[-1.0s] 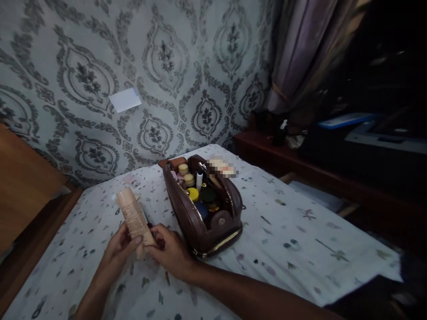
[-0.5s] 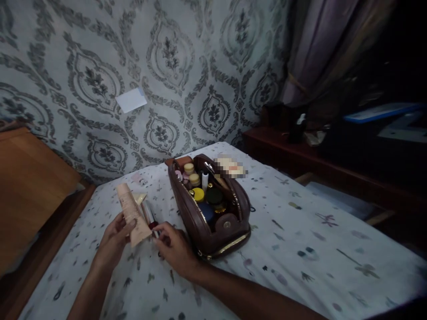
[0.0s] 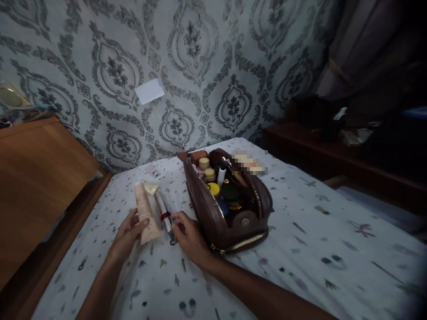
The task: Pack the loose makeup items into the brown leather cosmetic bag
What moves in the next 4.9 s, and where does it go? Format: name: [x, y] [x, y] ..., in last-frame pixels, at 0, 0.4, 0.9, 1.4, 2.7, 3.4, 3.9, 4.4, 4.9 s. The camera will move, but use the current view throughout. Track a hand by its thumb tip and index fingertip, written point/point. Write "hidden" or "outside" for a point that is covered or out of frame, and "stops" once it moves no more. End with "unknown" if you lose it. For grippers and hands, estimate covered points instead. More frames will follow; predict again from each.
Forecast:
large peach cosmetic tube: [145, 214] [180, 179] [200, 181] [221, 184] hidden [227, 204] [223, 203] [218, 192] [218, 192]
left hand: [150, 218]/[146, 207] [168, 200]/[169, 178] unknown

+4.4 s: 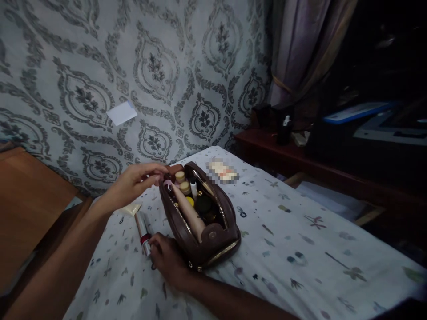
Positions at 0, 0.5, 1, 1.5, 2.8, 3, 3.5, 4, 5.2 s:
cream tube with white cap: [131, 209] [131, 209] [134, 210] [117, 204] [136, 238] [138, 241] [141, 239] [135, 236] [153, 187]
left hand: [162, 177]/[169, 175] [118, 217]/[122, 212] [126, 213]/[133, 205] [123, 208]/[118, 204] [127, 242]/[121, 225] [137, 249]/[127, 226] [140, 248]/[140, 230] [136, 247]/[142, 232] [147, 186]/[138, 169]
right hand: [154, 248]/[148, 248] [152, 246]/[148, 245] [152, 246]/[148, 245] [151, 245]/[147, 243] [149, 233]/[153, 239] [148, 234]/[153, 240] [147, 235]/[146, 238] [142, 244]/[143, 237] [153, 230]/[135, 258]

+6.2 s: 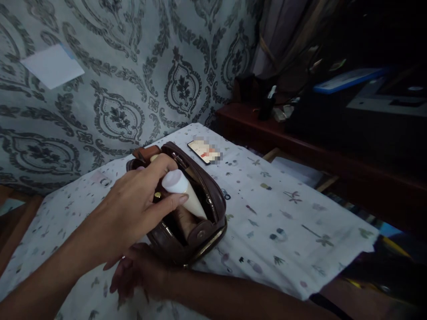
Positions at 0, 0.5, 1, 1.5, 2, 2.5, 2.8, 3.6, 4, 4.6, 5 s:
cream tube with white cap: [185, 194] [192, 195] [192, 199] stops
silver bottle with red band: [106, 231] [106, 231] [106, 231] [106, 231] [106, 231] [106, 231] [106, 231] [111, 245] [93, 248] [77, 256] [74, 260]
left hand: [185, 195]/[181, 177] [192, 192]/[188, 180] [191, 194]/[187, 189] [191, 195]/[191, 185] [120, 187]/[130, 177] [94, 238]/[99, 231] [107, 228]/[103, 230] [111, 227]/[114, 218] [101, 232]/[103, 219] [85, 236]/[90, 222] [66, 237]/[82, 228]
right hand: [120, 239]/[103, 272] [121, 238]/[106, 271] [122, 237]/[107, 270] [121, 238]/[106, 270] [121, 237]/[106, 269] [115, 247]/[107, 269] [111, 259]/[110, 271] outside/[116, 316] [114, 256]/[118, 256] [102, 263]/[116, 247] [103, 263]/[117, 244]

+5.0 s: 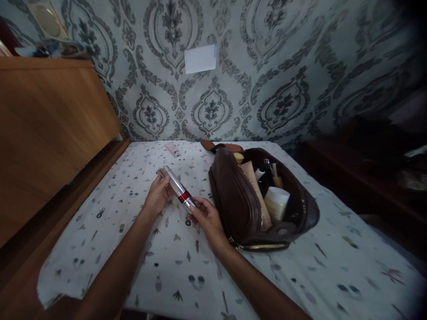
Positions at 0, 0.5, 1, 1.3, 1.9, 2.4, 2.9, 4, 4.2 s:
silver bottle with red band: [180, 191] [183, 190] [190, 195] [199, 198] [199, 197] [190, 194] [187, 198] [187, 195] [187, 194]
left hand: [171, 175]/[170, 175] [168, 174]/[167, 171] [176, 178]/[173, 186] [185, 184]/[184, 193] [192, 190]/[191, 199] [187, 186]/[188, 184] [177, 177]/[182, 174] [165, 174]/[171, 173] [168, 176]/[173, 167]
right hand: [189, 205]/[191, 200] [191, 206]/[196, 196] [194, 205]/[200, 193] [193, 205]/[198, 193] [195, 203]/[196, 203] [190, 207]/[191, 200] [194, 201]/[188, 207] [193, 209]/[196, 196] [194, 207]/[197, 195]

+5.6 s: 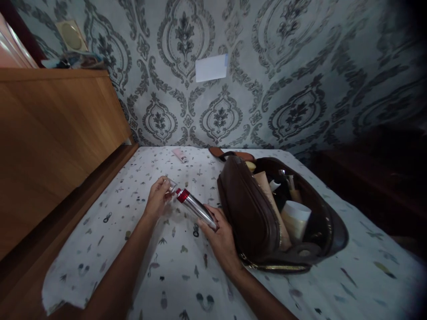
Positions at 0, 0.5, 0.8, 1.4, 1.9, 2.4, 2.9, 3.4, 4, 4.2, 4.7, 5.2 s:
left hand: [170, 179]/[170, 185] [164, 174]/[167, 184] [169, 177]/[171, 188] [175, 182]/[177, 183] [176, 185]/[178, 177] [176, 183]/[176, 178] [177, 186]/[175, 173] [175, 185]/[174, 171] [177, 184]/[179, 182] [176, 183]/[182, 185] [170, 179]/[176, 184] [171, 180]/[173, 179]
right hand: [200, 219]/[201, 206] [200, 218]/[201, 206] [199, 218]/[200, 206] [200, 218]/[200, 206] [200, 218]/[200, 208] [200, 217]/[199, 208] [201, 216]/[199, 208] [204, 214]/[200, 209] [209, 209]/[203, 222] [214, 206]/[205, 219] [220, 203]/[204, 210] [217, 203]/[204, 212]

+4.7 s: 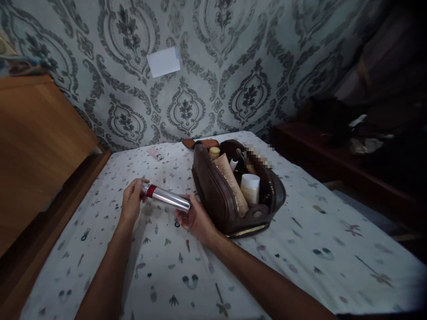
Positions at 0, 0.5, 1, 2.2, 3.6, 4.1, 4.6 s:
silver bottle with red band: [166, 197] [165, 196] [156, 169] [237, 137] [248, 142] [241, 172] [236, 172]
left hand: [141, 179]/[149, 182] [141, 180]/[146, 178] [136, 151]/[130, 144] [233, 134]/[232, 121] [248, 142]/[251, 130] [240, 175]/[243, 170] [232, 173]/[235, 165]

